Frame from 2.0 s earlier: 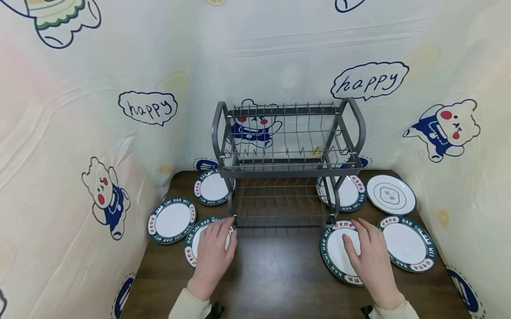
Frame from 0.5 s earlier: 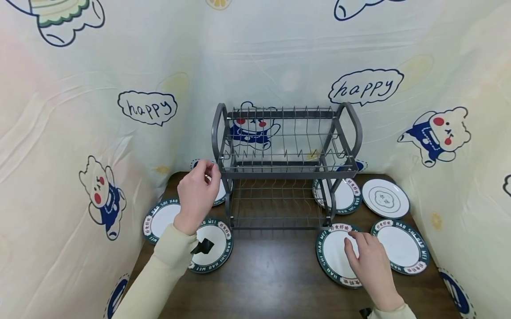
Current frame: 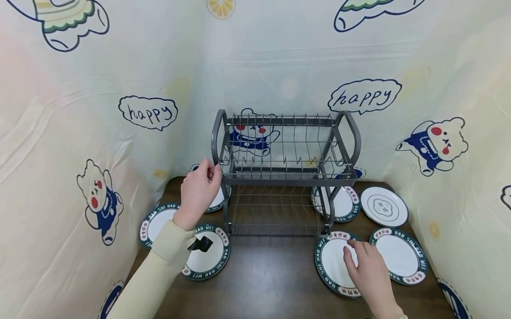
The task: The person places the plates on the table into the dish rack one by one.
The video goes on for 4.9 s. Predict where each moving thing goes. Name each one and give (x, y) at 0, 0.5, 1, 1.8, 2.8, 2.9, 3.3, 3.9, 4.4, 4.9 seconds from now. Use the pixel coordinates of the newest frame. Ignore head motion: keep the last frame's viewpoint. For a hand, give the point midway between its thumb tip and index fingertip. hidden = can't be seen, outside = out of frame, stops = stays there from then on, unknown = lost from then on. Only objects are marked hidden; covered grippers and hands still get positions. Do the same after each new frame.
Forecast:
large white plate with green lettered rim: (344, 264) (344, 264) (344, 264) (344, 264) (346, 264) (346, 264) (346, 264) (346, 266) (349, 267) (363, 268)
right hand: (341, 247) (342, 251) (351, 256) (374, 276) (370, 277) (370, 277) (370, 275) (372, 273) (373, 281) (388, 287)

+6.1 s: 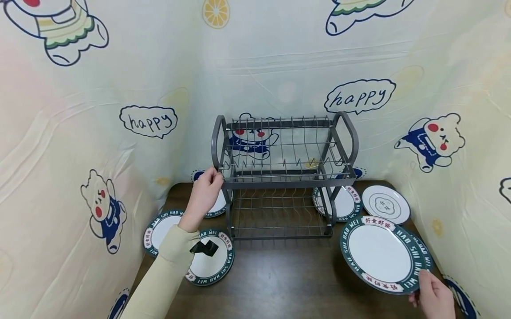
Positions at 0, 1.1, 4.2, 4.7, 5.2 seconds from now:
large white plate with green lettered rim: (382, 254) (396, 243) (404, 173) (394, 153) (391, 139)
right hand: (413, 278) (428, 268) (448, 177) (438, 157) (435, 146)

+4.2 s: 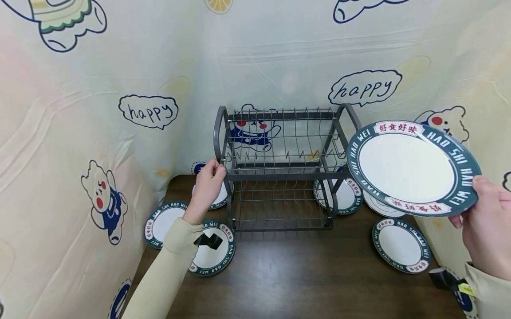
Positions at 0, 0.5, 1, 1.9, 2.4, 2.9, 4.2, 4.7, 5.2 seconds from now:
large white plate with green lettered rim: (410, 167) (401, 147) (398, 133) (391, 115) (381, 108) (378, 104) (360, 110) (353, 112) (350, 114)
right hand: (455, 171) (446, 151) (443, 139) (431, 123) (419, 114) (412, 112) (385, 119) (373, 121) (369, 123)

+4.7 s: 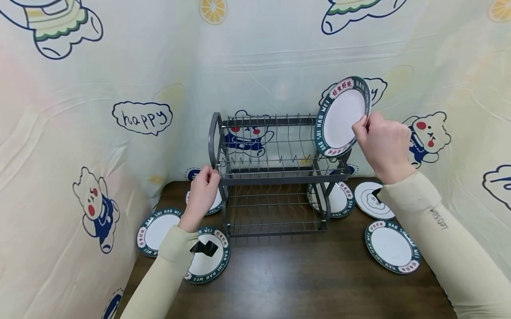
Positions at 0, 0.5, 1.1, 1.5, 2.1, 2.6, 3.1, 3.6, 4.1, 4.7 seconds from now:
right hand: (361, 126) (357, 127) (353, 127) (353, 128) (349, 130) (352, 130) (363, 145) (375, 162) (382, 180) (388, 204)

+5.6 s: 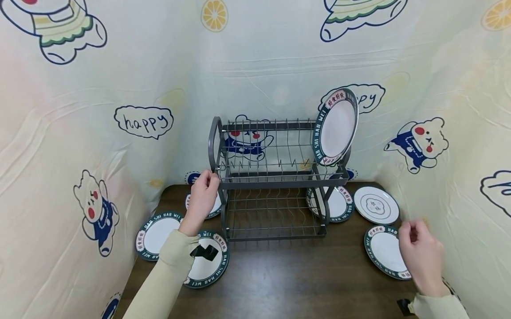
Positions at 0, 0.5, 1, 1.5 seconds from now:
right hand: (402, 229) (403, 236) (408, 242) (414, 248)

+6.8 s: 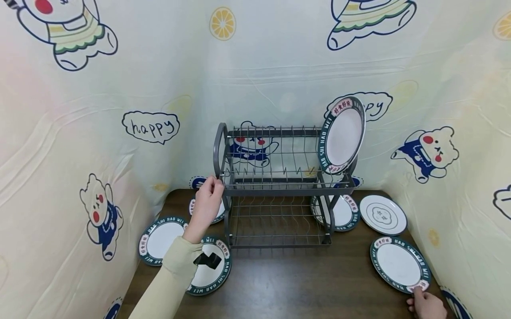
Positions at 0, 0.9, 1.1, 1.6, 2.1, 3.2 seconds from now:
white plate with green lettered rim: hidden (397, 263) (396, 262) (396, 259) (395, 255) (396, 241)

